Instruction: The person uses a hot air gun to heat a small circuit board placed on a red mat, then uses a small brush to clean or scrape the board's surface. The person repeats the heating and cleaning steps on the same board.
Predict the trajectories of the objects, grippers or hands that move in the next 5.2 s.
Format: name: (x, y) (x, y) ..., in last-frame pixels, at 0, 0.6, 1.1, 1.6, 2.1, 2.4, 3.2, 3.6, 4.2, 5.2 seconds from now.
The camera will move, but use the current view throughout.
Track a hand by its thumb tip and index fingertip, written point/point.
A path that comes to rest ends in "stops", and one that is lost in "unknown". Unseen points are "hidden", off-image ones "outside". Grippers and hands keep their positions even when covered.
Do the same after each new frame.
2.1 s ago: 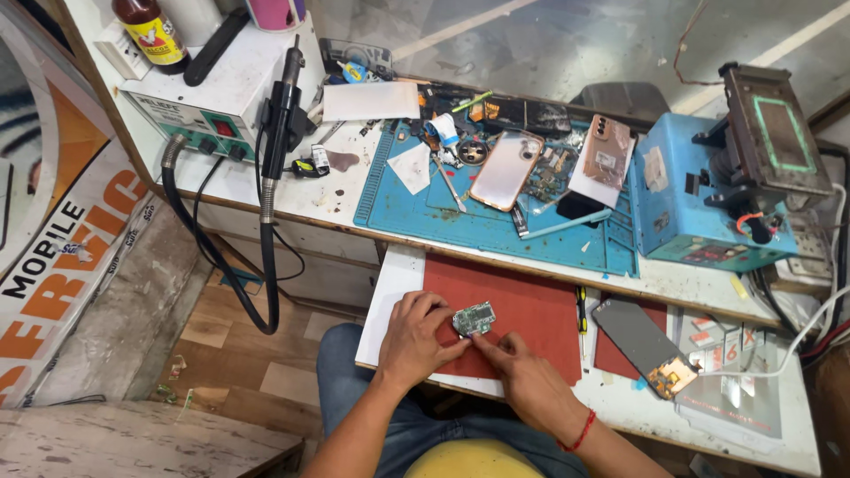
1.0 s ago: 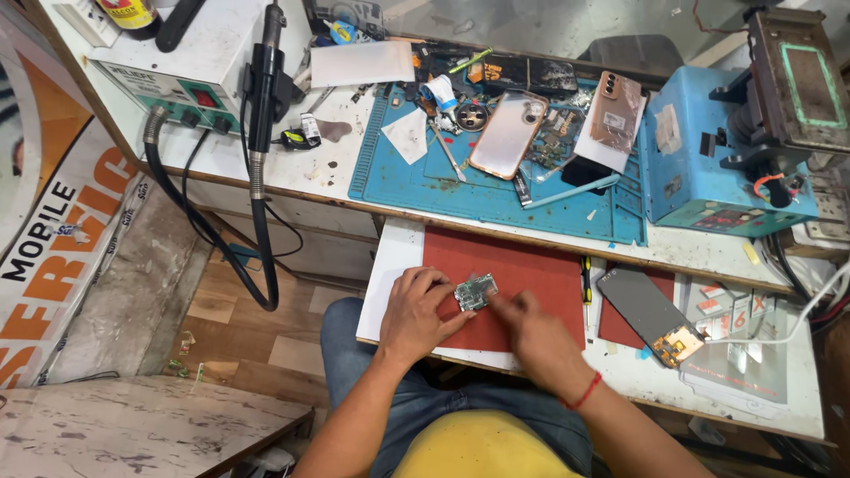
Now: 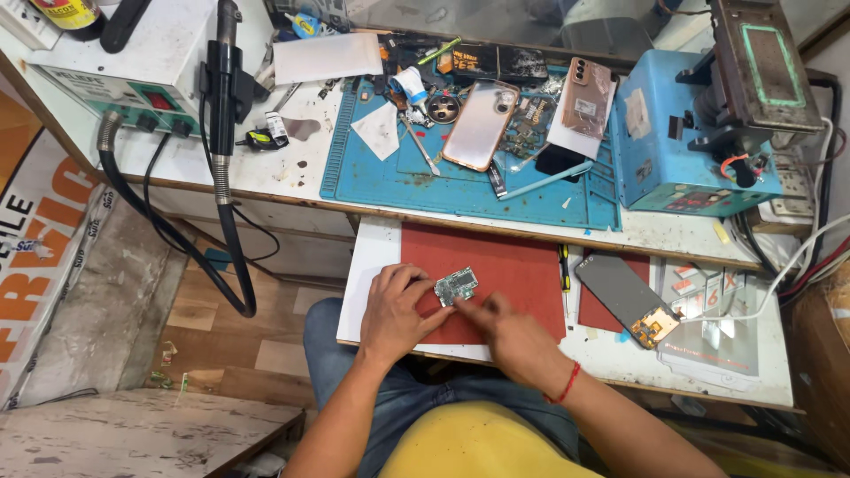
purple and teal toothbrush: (453, 297) (466, 275) (463, 283) (459, 295) (454, 294) (451, 296) (468, 271) (454, 292) (472, 266) (459, 264)

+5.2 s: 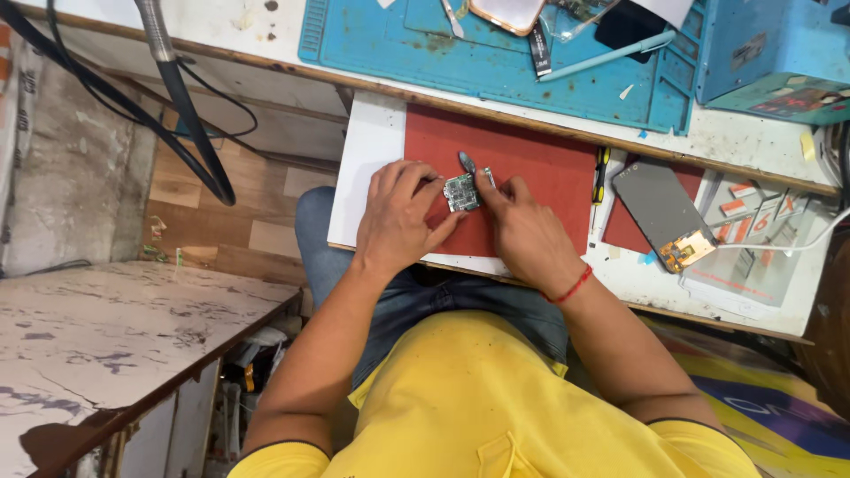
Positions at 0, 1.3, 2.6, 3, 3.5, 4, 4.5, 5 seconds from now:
purple and teal toothbrush: (471, 169) (472, 202) (474, 192) (474, 201) (467, 207) (472, 200) (463, 200) (465, 200)

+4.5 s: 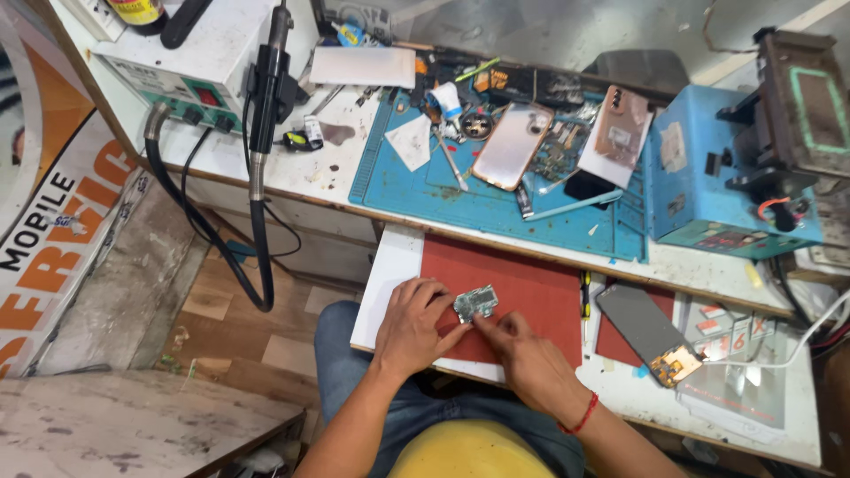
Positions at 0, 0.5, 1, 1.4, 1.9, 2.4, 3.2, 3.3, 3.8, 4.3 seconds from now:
purple and teal toothbrush: (471, 315) (474, 315) (475, 320) (487, 312) (494, 327) (491, 311) (477, 317) (498, 290) (492, 289) (487, 307)
right hand: (513, 344)/(486, 305) (516, 347)/(486, 309) (520, 354)/(491, 315) (521, 352)/(491, 314) (521, 368)/(499, 322) (516, 355)/(497, 310) (519, 354)/(493, 314) (522, 344)/(499, 306) (521, 343)/(495, 305) (516, 349)/(492, 313)

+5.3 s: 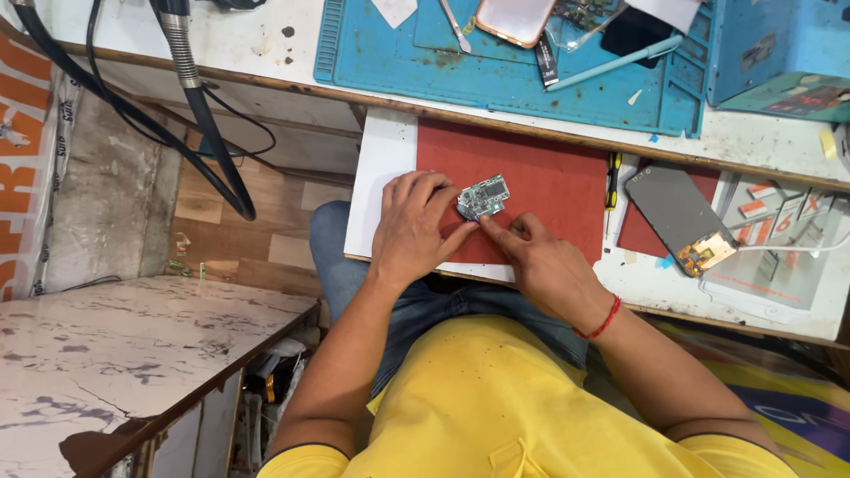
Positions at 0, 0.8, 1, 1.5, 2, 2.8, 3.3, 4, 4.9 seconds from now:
purple and teal toothbrush: (477, 215) (488, 209) (477, 215) (480, 218) (485, 228) (479, 201) (489, 214) (487, 223) (498, 217)

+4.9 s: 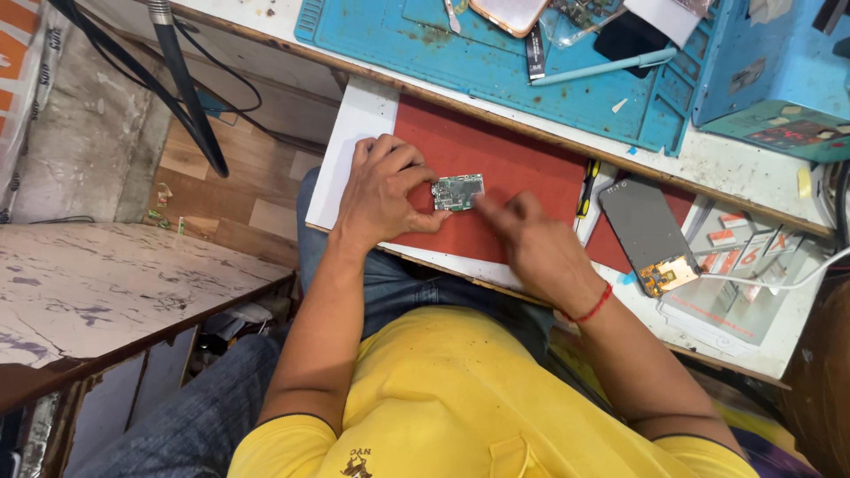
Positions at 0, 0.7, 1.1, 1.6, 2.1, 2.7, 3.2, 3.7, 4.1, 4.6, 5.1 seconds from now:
purple and teal toothbrush: (473, 198) (488, 193) (505, 173) (479, 172) (457, 186) (459, 175) (474, 163) (475, 153) (440, 192) (436, 180) (445, 190)
right hand: (504, 233)/(476, 196) (525, 211)/(486, 198) (519, 212)/(487, 182) (506, 234)/(479, 191) (500, 240)/(476, 191) (500, 231)/(481, 188) (508, 227)/(489, 182) (505, 225)/(484, 181) (492, 242)/(469, 196) (490, 236)/(464, 193) (499, 229)/(477, 191)

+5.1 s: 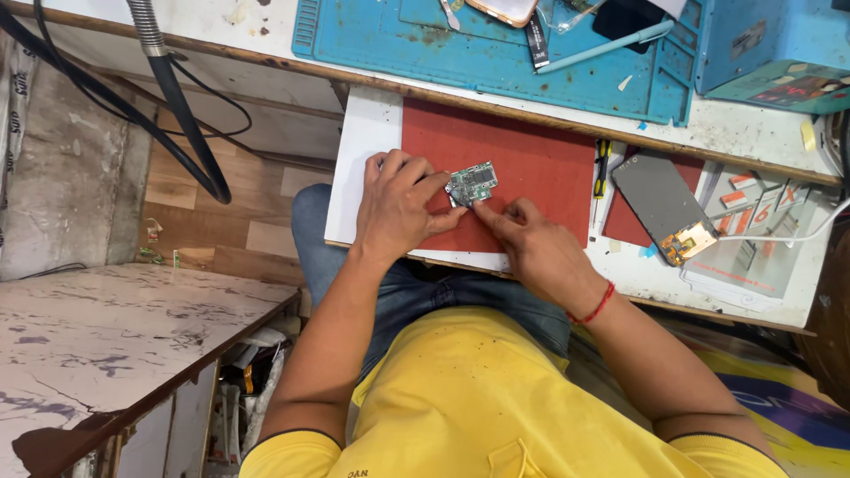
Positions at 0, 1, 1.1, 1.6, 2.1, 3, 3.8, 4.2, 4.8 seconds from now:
purple and teal toothbrush: (470, 202) (551, 186) (548, 183) (608, 199) stops
black hot air gun: outside outside outside (310, 92) (423, 237) (402, 216) (385, 203) (388, 208) (384, 214)
left hand: (461, 214)/(449, 178) outside outside (317, 98)/(278, 86) (437, 264)/(410, 214) (409, 214)/(398, 195) (402, 214)/(391, 198) (402, 212)/(389, 198) (397, 211)/(384, 198)
right hand: (514, 228)/(487, 193) (557, 197)/(554, 175) (556, 192)/(554, 171) (525, 211)/(558, 167) (440, 236)/(452, 201) (514, 214)/(516, 177) (492, 197)/(488, 163) (492, 192)/(484, 157) (488, 194)/(477, 161)

